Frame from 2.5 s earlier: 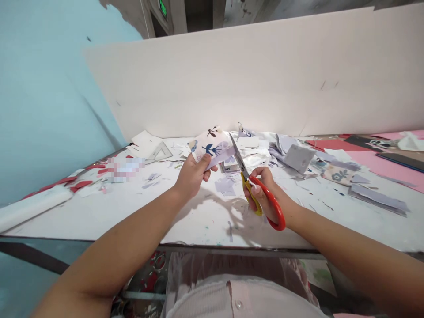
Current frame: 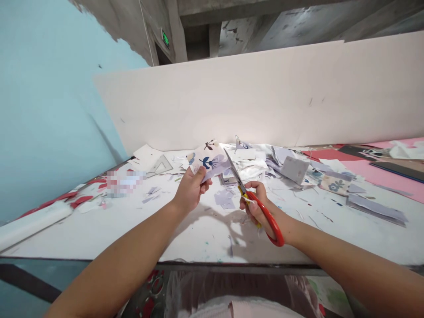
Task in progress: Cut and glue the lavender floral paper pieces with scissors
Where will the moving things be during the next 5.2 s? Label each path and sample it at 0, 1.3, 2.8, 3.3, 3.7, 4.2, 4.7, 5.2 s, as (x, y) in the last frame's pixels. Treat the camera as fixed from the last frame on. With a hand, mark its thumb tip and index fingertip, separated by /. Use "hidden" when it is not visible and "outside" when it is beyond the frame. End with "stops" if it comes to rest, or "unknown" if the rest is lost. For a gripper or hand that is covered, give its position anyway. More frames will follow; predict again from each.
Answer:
lavender floral paper piece: (210, 161) (219, 167) (220, 167) (219, 167) (220, 167) (224, 168) (226, 171) (226, 172)
left hand: (205, 165)/(204, 171) (216, 173)/(216, 177) (216, 172)/(215, 177) (215, 173)/(214, 176) (216, 173)/(215, 179) (219, 176)/(217, 180) (221, 177)/(221, 183) (221, 178)/(222, 185)
right hand: (249, 200)/(243, 191) (245, 192)/(248, 194) (249, 195)/(248, 191) (244, 194)/(249, 198) (245, 195)/(249, 191) (250, 193)/(249, 192) (250, 190)/(249, 192) (248, 187)/(249, 195)

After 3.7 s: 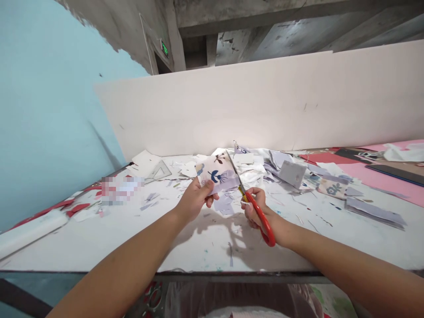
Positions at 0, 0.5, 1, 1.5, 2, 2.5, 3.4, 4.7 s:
red and yellow scissors: (247, 198) (250, 195) (250, 195) (250, 195) (249, 195) (251, 195) (255, 188) hidden
lavender floral paper piece: (218, 173) (222, 174) (224, 177) (224, 178) (224, 177) (225, 180) (230, 194) hidden
left hand: (214, 180)/(213, 185) (217, 182)/(215, 186) (219, 184)/(219, 189) (219, 184)/(221, 191) (218, 183)/(219, 188) (220, 187)/(220, 192) (222, 190)/(223, 198) (222, 203)/(231, 194)
right hand: (243, 201)/(247, 197) (248, 199)/(247, 198) (248, 196)/(247, 198) (246, 193)/(247, 201) (245, 195)/(249, 199) (247, 195)/(248, 200) (246, 190)/(255, 189) unknown

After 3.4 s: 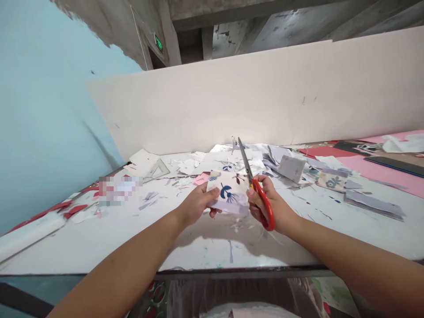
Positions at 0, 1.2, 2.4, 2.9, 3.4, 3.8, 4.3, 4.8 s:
red and yellow scissors: (254, 185) hidden (247, 189) (247, 192) (248, 196) stops
lavender floral paper piece: (229, 192) hidden (224, 191) (202, 172) (194, 167) (188, 164) stops
left hand: (220, 188)/(221, 196) (220, 201)/(230, 191) (216, 183)/(220, 188) (194, 168)/(196, 178) (187, 165)/(189, 172) (181, 164)/(181, 176) (182, 164)/(181, 176) (182, 165)/(185, 173)

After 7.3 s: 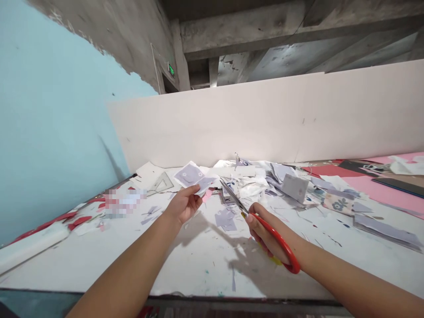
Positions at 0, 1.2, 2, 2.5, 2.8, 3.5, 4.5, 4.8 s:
red and yellow scissors: (253, 221) (273, 199) (264, 203) (259, 206) (256, 210) (250, 215) stops
lavender floral paper piece: (195, 179) (247, 219) (227, 201) (218, 194) (212, 187) (196, 173) (214, 164) (214, 165)
left hand: (199, 185)/(199, 185) (241, 230)/(244, 226) (232, 213)/(233, 205) (217, 200)/(205, 186) (215, 197)/(208, 188) (202, 179)/(190, 171) (219, 178)/(210, 163) (222, 179)/(212, 164)
right hand: (246, 213)/(254, 225) (255, 199)/(262, 200) (258, 195)/(257, 212) (258, 193)/(257, 207) (259, 205)/(247, 214) (250, 212)/(245, 216) (251, 208)/(246, 209) (251, 207)/(246, 210)

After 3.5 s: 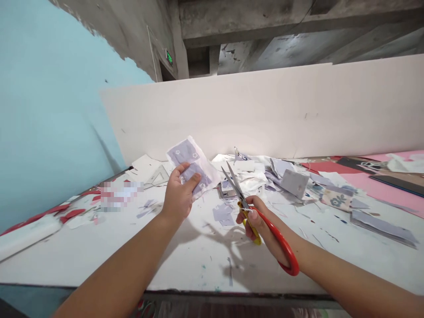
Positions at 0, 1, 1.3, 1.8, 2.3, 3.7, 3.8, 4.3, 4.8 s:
lavender floral paper piece: (194, 167) (213, 158) (213, 159) (211, 158) (211, 157) (212, 162) (212, 162) (210, 163) (206, 160)
left hand: (200, 173)/(188, 164) (218, 172)/(209, 157) (221, 174)/(211, 158) (221, 174)/(210, 158) (219, 173)/(209, 158) (219, 177)/(209, 162) (219, 177)/(209, 162) (219, 176)/(208, 162) (216, 174)/(204, 161)
right hand: (250, 209)/(244, 212) (251, 204)/(245, 205) (251, 203)/(246, 206) (248, 205)/(245, 205) (247, 206)/(246, 209) (251, 201)/(248, 209) (250, 202)/(248, 210) (250, 201)/(249, 206) (253, 203)/(249, 202)

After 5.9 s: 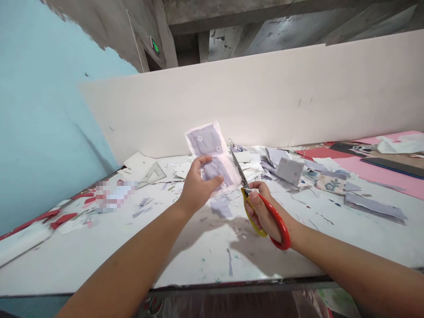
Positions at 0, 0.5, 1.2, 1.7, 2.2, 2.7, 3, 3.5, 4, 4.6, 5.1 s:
lavender floral paper piece: (213, 157) (214, 158) (211, 158) (211, 158) (210, 159) (203, 154) (197, 152) (201, 154) (201, 154) (201, 154) (204, 155)
left hand: (222, 176)/(212, 160) (222, 177)/(213, 161) (220, 174)/(208, 160) (219, 174)/(207, 160) (219, 175)/(207, 161) (216, 169)/(199, 155) (211, 165)/(193, 153) (215, 169)/(198, 155) (215, 169)/(199, 155) (215, 168)/(198, 155) (218, 172)/(203, 156)
right hand: (251, 188)/(247, 193) (247, 191)/(250, 201) (252, 189)/(251, 194) (243, 192)/(250, 192) (252, 189)/(253, 192) (254, 193)/(246, 197) (251, 194)/(249, 205) (250, 193)/(252, 205) (250, 193)/(254, 204) (249, 194)/(255, 205) (253, 191)/(249, 199)

